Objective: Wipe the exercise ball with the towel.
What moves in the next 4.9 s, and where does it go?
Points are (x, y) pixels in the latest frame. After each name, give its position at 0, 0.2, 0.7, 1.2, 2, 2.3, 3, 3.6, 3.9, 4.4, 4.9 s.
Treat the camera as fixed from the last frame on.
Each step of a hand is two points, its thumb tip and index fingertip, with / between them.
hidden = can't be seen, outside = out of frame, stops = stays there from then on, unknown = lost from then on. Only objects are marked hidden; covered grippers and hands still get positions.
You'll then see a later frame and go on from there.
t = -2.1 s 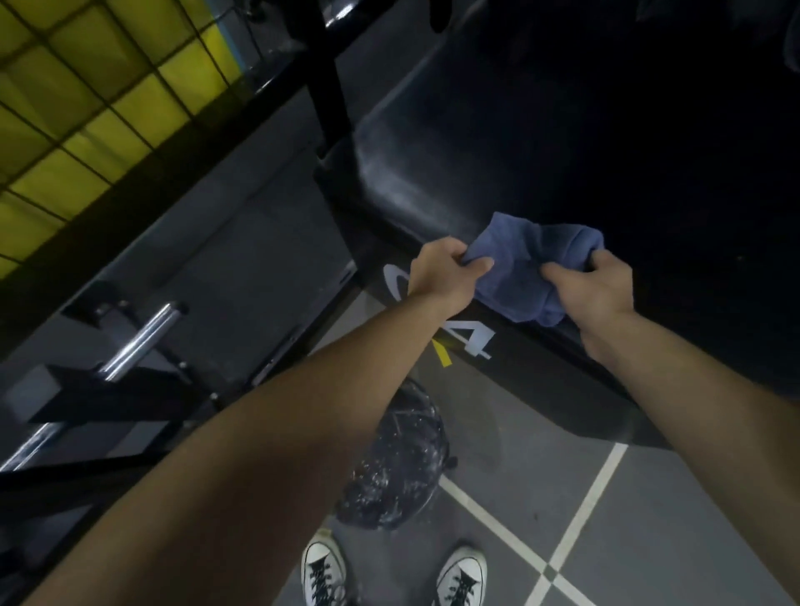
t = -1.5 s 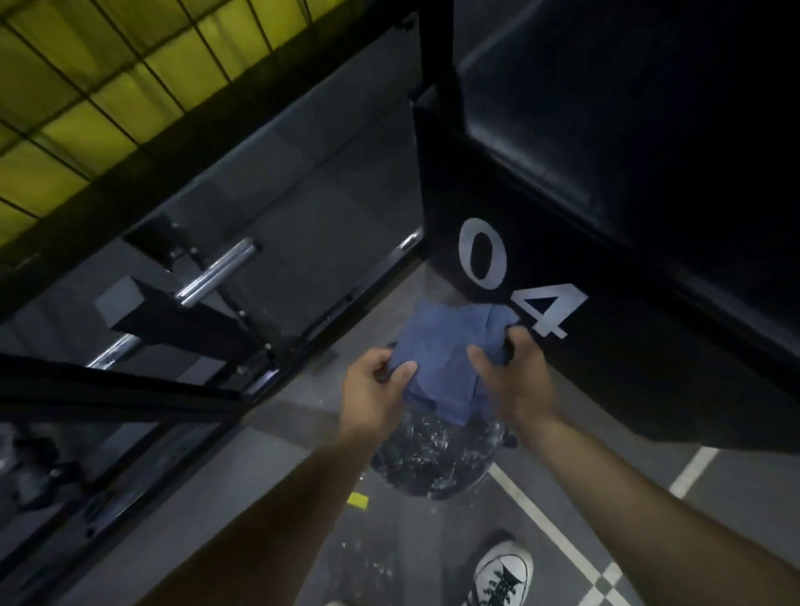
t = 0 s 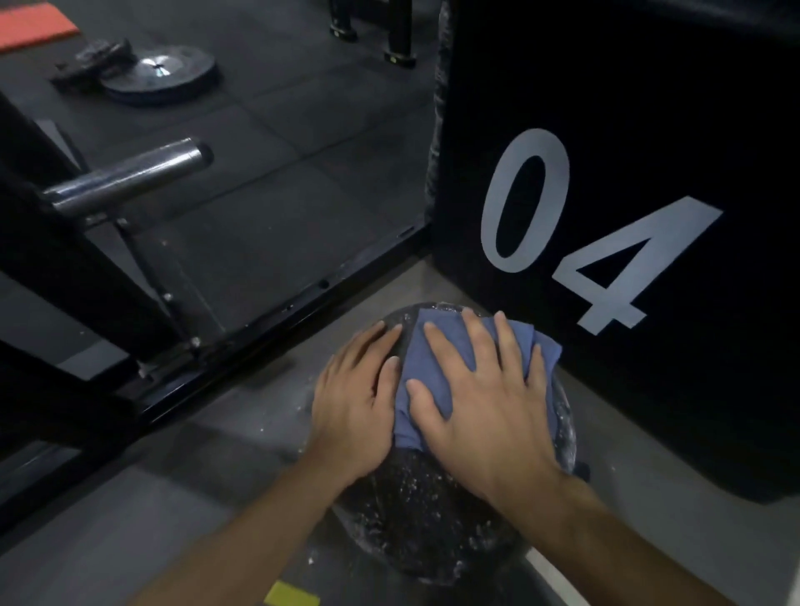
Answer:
blue towel: (475, 372) (477, 361) (462, 338) (477, 473) (535, 459) (581, 536) (510, 367) (523, 398) (537, 485) (551, 508) (548, 516)
black 3 kg exercise ball: (440, 447) (442, 447) (444, 458) (437, 464) (459, 484) (486, 498) (489, 483) (490, 486) (496, 479) (501, 495) (514, 517)
left hand: (387, 357)/(395, 329) (393, 351)/(402, 328) (377, 371)/(390, 342) (362, 392)/(382, 359) (417, 425)/(427, 380) (398, 421)/(392, 371) (420, 408)/(415, 372) (409, 397)/(419, 367) (435, 379)/(447, 352) (418, 458)/(381, 407) (424, 450)/(431, 406)
right hand: (416, 383)/(433, 330) (428, 350)/(431, 307) (424, 333)/(420, 303) (428, 524)/(411, 442) (494, 496)/(489, 407) (540, 562)/(547, 477) (466, 370)/(453, 323) (479, 429)/(458, 370) (485, 560)/(475, 476) (493, 531)/(509, 458) (490, 546)/(483, 468)

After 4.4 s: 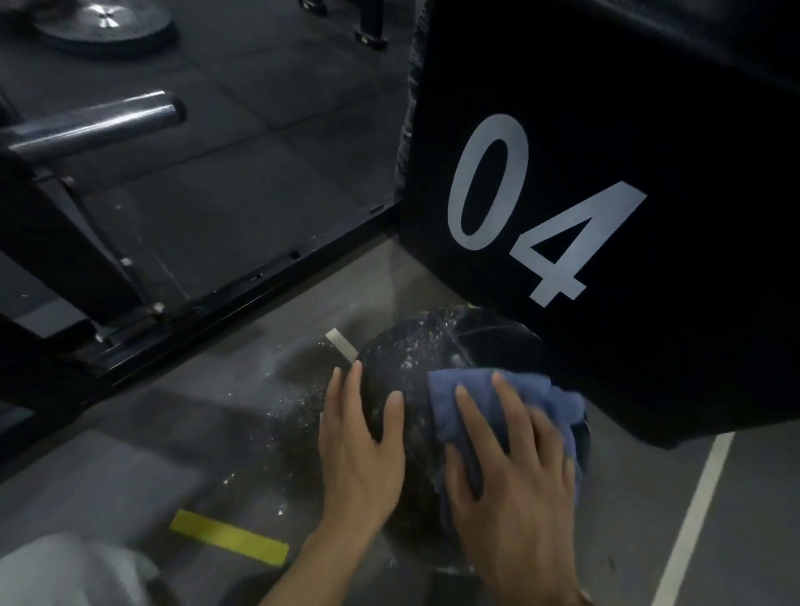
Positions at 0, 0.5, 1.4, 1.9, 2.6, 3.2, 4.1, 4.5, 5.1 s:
blue towel: (502, 431) (500, 437) (473, 342) (497, 412) (482, 359) (563, 433) (465, 418) (502, 396) (488, 440)
black 3 kg exercise ball: (460, 437) (466, 457) (467, 470) (472, 476) (491, 473) (499, 497) (468, 520) (477, 525) (452, 533)
left hand: (392, 393)/(357, 356) (397, 388)/(403, 355) (391, 391)/(395, 363) (411, 392)/(406, 356) (492, 450)/(441, 387) (470, 455)/(447, 357) (420, 426)/(401, 390) (423, 428)/(398, 392) (405, 405)/(391, 367)
right hand: (455, 452)/(469, 394) (452, 465)/(447, 402) (435, 334)/(422, 318) (452, 451)/(449, 394) (451, 328)/(437, 328) (551, 383)/(553, 370) (433, 427)/(424, 383) (469, 353)/(470, 373) (469, 457)/(458, 391)

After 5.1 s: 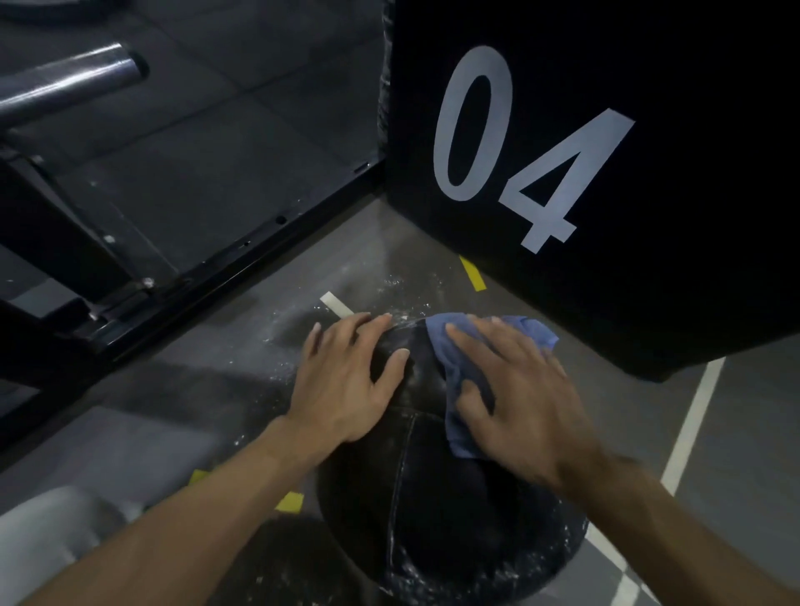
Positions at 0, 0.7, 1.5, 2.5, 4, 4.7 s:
blue towel: (481, 372) (374, 369) (409, 354) (431, 321) (457, 327) (412, 385)
black 3 kg exercise ball: (452, 462) (425, 474) (424, 464) (408, 418) (412, 419) (361, 425)
left hand: (400, 348)/(384, 316) (333, 392)/(322, 377) (326, 351)/(329, 342) (362, 306)/(370, 291) (371, 309)/(367, 300) (311, 306)/(320, 286)
right hand: (464, 387)/(451, 331) (329, 357)/(332, 364) (405, 368)/(376, 328) (401, 298)/(397, 275) (463, 291)/(450, 302) (375, 392)/(385, 333)

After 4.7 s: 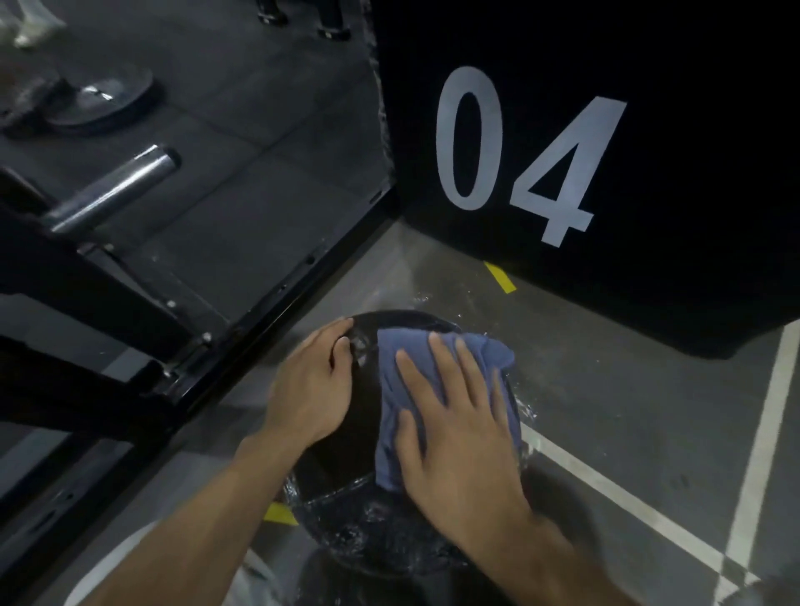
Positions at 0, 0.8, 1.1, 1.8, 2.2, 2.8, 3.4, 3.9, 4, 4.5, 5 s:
blue towel: (440, 400) (446, 336) (460, 366) (384, 369) (405, 317) (441, 354) (434, 296) (485, 357) (478, 401) (432, 312) (449, 331)
black 3 kg exercise ball: (402, 444) (399, 439) (389, 433) (358, 424) (360, 417) (378, 401) (402, 404) (406, 392) (406, 391) (382, 389) (378, 401)
left hand: (340, 339)/(346, 319) (358, 345)/(346, 326) (354, 326)/(344, 314) (313, 341)/(318, 316) (317, 326)/(314, 309) (373, 287)/(351, 282) (398, 347)/(397, 301) (408, 320)/(400, 282) (406, 318)/(398, 280) (343, 336)/(333, 305) (339, 354)/(327, 317)
right hand: (406, 411)/(408, 354) (422, 302)/(424, 328) (455, 370)/(451, 332) (354, 370)/(354, 320) (414, 304)/(408, 320) (421, 368)/(429, 311) (437, 290)/(423, 283) (452, 388)/(462, 329) (432, 432)/(453, 366) (430, 301)/(425, 275) (429, 344)/(433, 296)

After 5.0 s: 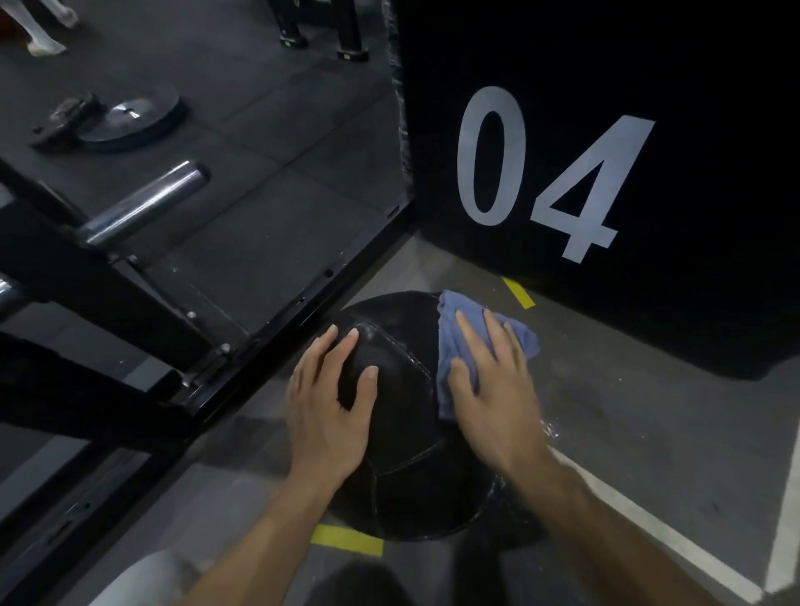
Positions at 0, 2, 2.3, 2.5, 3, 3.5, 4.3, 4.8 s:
blue towel: (478, 347) hidden hidden (414, 441) (451, 366) (398, 404) (412, 407) (393, 383)
black 3 kg exercise ball: (405, 417) (377, 459) (367, 460) (362, 458) (365, 469) (366, 474) (354, 472) (359, 475)
left hand: (366, 368)/(353, 331) (333, 435)/(312, 422) (336, 428)/(287, 382) (336, 445)/(291, 398) (340, 438)/(299, 390) (335, 434)/(322, 373) (307, 381)/(295, 352) (308, 393)/(298, 361)

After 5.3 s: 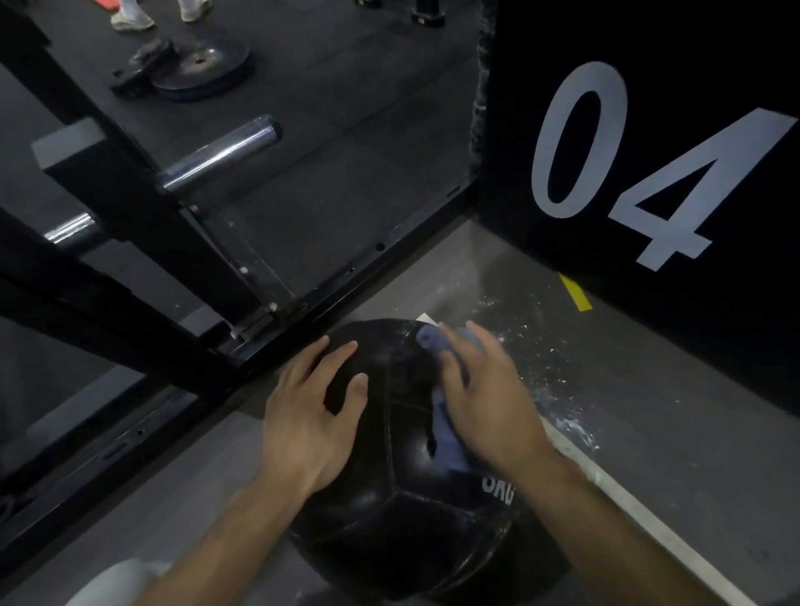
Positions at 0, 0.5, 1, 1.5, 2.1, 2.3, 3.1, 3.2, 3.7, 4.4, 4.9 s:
blue towel: (452, 394) (425, 439) (403, 399) (410, 447) (408, 404) (441, 374) (464, 395) (486, 407) (411, 416) (462, 444) (451, 340)
black 3 kg exercise ball: (400, 460) (371, 452) (360, 459) (350, 455) (356, 445) (361, 457) (378, 476) (375, 480) (368, 481) (377, 450) (381, 401)
left hand: (357, 374)/(351, 338) (304, 355)/(302, 332) (311, 364)/(309, 341) (266, 363)/(277, 347) (347, 345)/(305, 336) (360, 375)/(312, 356) (395, 458)/(369, 389) (386, 460)/(361, 392) (374, 455)/(348, 385) (369, 363)/(359, 330) (406, 376)/(411, 334)
right hand: (448, 350)/(437, 328) (398, 461)/(387, 395) (403, 383)/(398, 338) (376, 449)/(372, 389) (399, 379)/(395, 334) (437, 329)/(414, 318) (463, 357)/(435, 345) (479, 365)/(451, 359) (387, 399)/(367, 351) (466, 437)/(470, 384) (448, 330)/(451, 292)

